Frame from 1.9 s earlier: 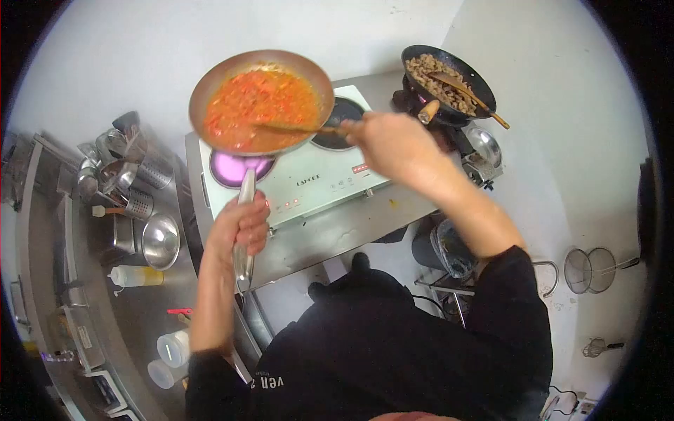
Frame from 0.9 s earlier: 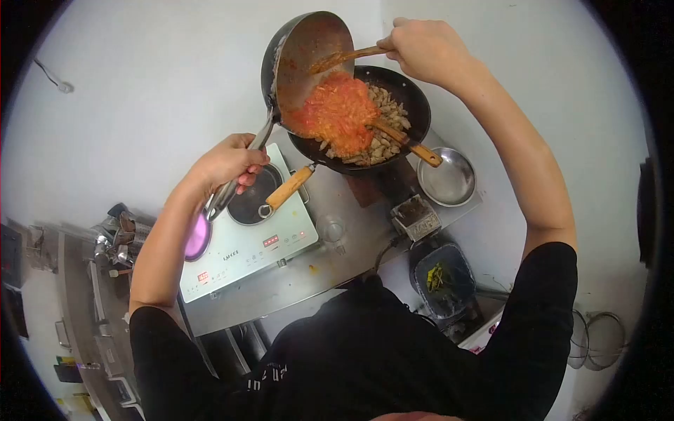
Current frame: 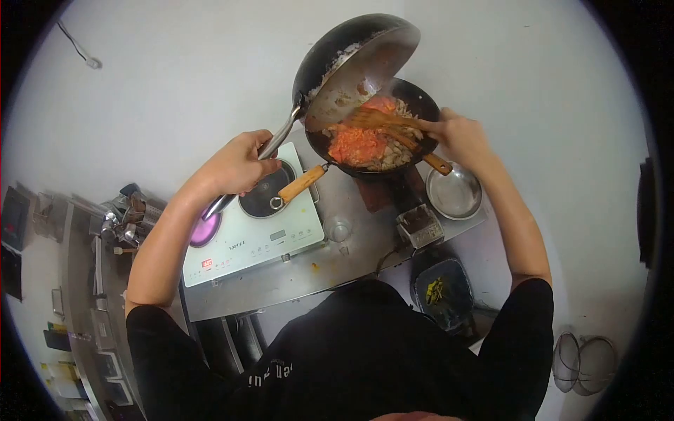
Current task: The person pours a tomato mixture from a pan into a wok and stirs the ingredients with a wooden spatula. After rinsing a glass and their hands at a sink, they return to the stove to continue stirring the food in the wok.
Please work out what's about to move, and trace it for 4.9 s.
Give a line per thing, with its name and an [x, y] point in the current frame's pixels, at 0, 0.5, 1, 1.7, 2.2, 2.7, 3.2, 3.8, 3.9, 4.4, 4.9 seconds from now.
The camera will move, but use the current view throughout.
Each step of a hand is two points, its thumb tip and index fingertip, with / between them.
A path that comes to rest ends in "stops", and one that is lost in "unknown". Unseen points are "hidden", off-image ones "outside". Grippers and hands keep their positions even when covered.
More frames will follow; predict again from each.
steel frying pan: [353, 68] [346, 73] [326, 82] [216, 161] [248, 198] [260, 189] stops
slotted wooden spatula: [398, 122] [407, 122] [404, 90] [235, 172] [261, 207] stops
solid wooden spatula: [414, 146] [414, 146] [414, 146] [414, 146] [414, 146] [414, 146] [411, 139] [396, 143] [385, 166] [386, 106] [383, 126]
left hand: [278, 163]/[270, 160] [282, 167]/[275, 165] [271, 180]/[265, 180] [210, 253]/[213, 253] [235, 262]/[234, 262] [225, 272]/[218, 259] [216, 257]/[205, 239] [318, 187]/[318, 196] [318, 187]/[324, 197] [320, 189]/[321, 198] [322, 195]/[313, 189]
right hand: [437, 131]/[425, 119] [448, 145]/[432, 124] [442, 108]/[428, 97] [236, 208]/[236, 200] [251, 235]/[252, 229] [250, 239]/[243, 226] [443, 156]/[443, 143] [441, 135]/[430, 134] [419, 166]/[414, 166] [414, 108]/[416, 108] [415, 122]/[417, 121]

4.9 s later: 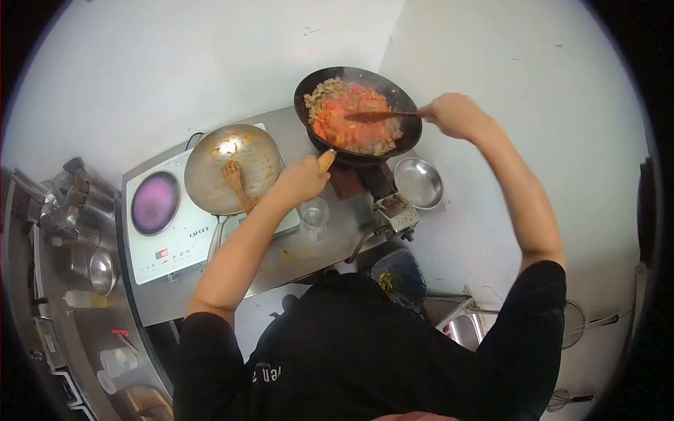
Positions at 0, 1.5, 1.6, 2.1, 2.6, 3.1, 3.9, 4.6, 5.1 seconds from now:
solid wooden spatula: [392, 115] [388, 143] [388, 143] [388, 143] [379, 139] [379, 109] [413, 85] [417, 110] [392, 139]
left hand: [325, 172]/[314, 166] [323, 169]/[308, 164] [322, 169]/[307, 165] [321, 170]/[306, 166] [329, 168]/[323, 174] [329, 169]/[325, 175] [315, 159]/[301, 151] [315, 167]/[302, 161] [313, 169]/[301, 161]
right hand: [434, 115]/[432, 115] [395, 175]/[397, 176] [414, 168]/[415, 169] [402, 108]/[404, 106] [423, 140]/[424, 142] [406, 109]/[409, 112] [432, 82]/[439, 83] [434, 109]/[444, 111] [441, 135]/[428, 136]

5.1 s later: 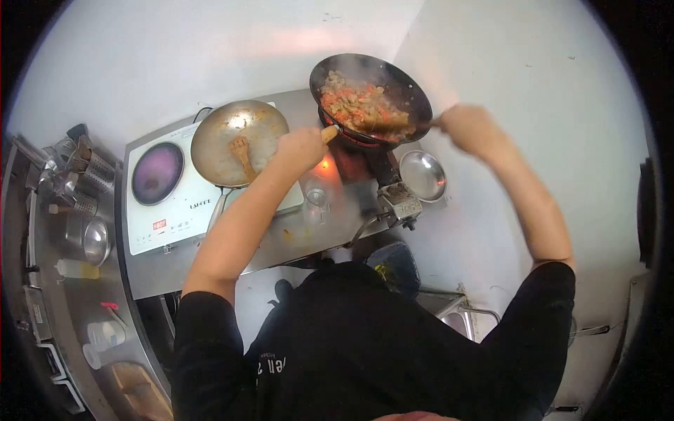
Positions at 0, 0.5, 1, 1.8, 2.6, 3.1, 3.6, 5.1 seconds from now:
black wok with wooden handle: [371, 100] [372, 98] [375, 97] [372, 98] [374, 96] [381, 92] [381, 90] [374, 96]
solid wooden spatula: [405, 124] [440, 130] [426, 82] [400, 101] [389, 89] [420, 95] [394, 67] [435, 123]
left hand: [326, 146]/[314, 137] [325, 145]/[312, 138] [330, 144]/[313, 138] [338, 144]/[321, 144] [335, 145]/[319, 142] [335, 140]/[314, 137] [332, 132]/[309, 131] [321, 133]/[303, 128]
right hand: [453, 124]/[441, 124] [461, 124]/[463, 129] [451, 82]/[453, 82] [422, 109]/[422, 110] [410, 103]/[411, 104] [434, 97]/[439, 104] [414, 66]/[416, 66] [464, 118]/[465, 120]

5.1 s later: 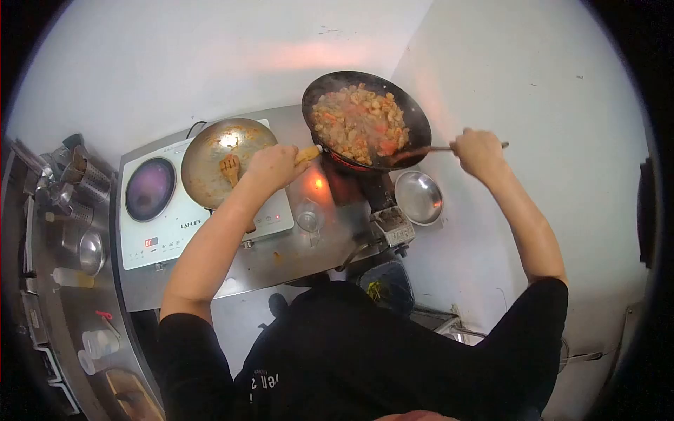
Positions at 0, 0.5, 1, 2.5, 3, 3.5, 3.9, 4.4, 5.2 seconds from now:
solid wooden spatula: [432, 149] [429, 95] [421, 149] [391, 109] [383, 142] [367, 100] [408, 152] [389, 154] [389, 154]
clear measuring cup: [309, 217] [309, 217] [309, 217] [309, 217] [309, 217] [309, 217] [309, 217] [309, 217] [290, 191]
left hand: [309, 161]/[291, 156] [313, 166]/[295, 161] [319, 172]/[302, 168] [304, 154]/[283, 150] [310, 168]/[297, 165] [318, 169]/[299, 165] [312, 162]/[293, 157] [272, 185]/[261, 167] [193, 290]/[194, 289]
right hand: [463, 145]/[464, 148] [451, 95]/[452, 96] [451, 152]/[452, 152] [402, 108]/[403, 107] [405, 143]/[405, 141] [381, 110]/[382, 111] [427, 152]/[428, 154] [319, 233]/[329, 229] [288, 188]/[300, 179]

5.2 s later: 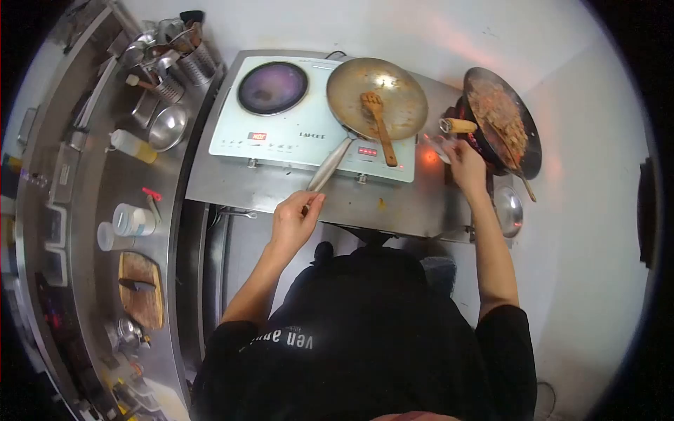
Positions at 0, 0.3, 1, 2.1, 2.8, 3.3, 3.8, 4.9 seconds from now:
clear measuring cup: [440, 148] [417, 124] [455, 217] [461, 391] [462, 388] [461, 388] [459, 393] [433, 214]
left hand: [321, 194]/[319, 194] [320, 206]/[317, 204] [409, 277]/[406, 273] [472, 362]/[473, 361] [474, 363]/[476, 361] [473, 362]/[476, 360] [481, 357]/[484, 354] [301, 203]/[291, 178]
right hand: [448, 144]/[456, 143] [426, 135]/[432, 133] [451, 233]/[443, 235] [453, 390]/[444, 390] [452, 386]/[445, 386] [449, 385]/[443, 386] [445, 393]/[443, 395] [429, 216]/[427, 219]

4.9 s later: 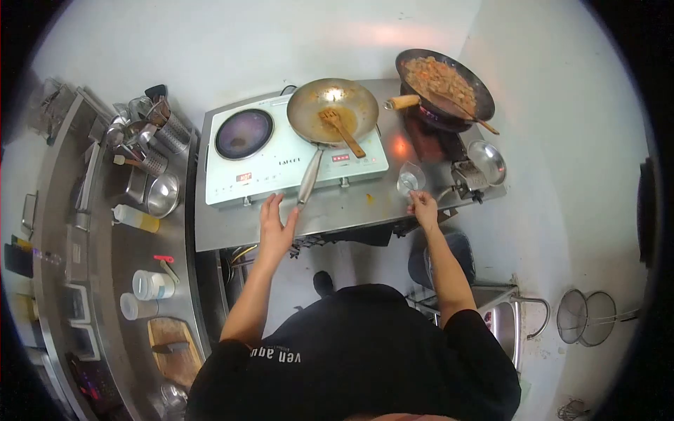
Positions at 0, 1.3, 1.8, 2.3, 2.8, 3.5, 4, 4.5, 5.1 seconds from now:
steel frying pan: [332, 112] [324, 116] [323, 122] [327, 121] [329, 122] [335, 119] [340, 121] [332, 122] [326, 119]
slotted wooden spatula: [342, 132] [338, 106] [339, 104] [338, 150] [313, 124] [350, 148] [355, 139] [344, 152] [340, 104]
clear measuring cup: [410, 180] [390, 165] stops
left hand: [295, 209]/[280, 192] [315, 154]/[315, 164] [320, 180]/[318, 182] [312, 187]/[310, 185] [314, 193]/[311, 190] [320, 195]/[317, 189] [322, 201]/[319, 192] [324, 199]/[322, 193] [323, 179]/[319, 180]
right hand: [412, 190]/[413, 194] [352, 117]/[354, 114] [342, 107]/[344, 109] [357, 144]/[350, 144] [333, 131]/[328, 124] [374, 135]/[374, 136] [378, 125]/[380, 123] [360, 143]/[363, 144] [345, 113]/[348, 107]

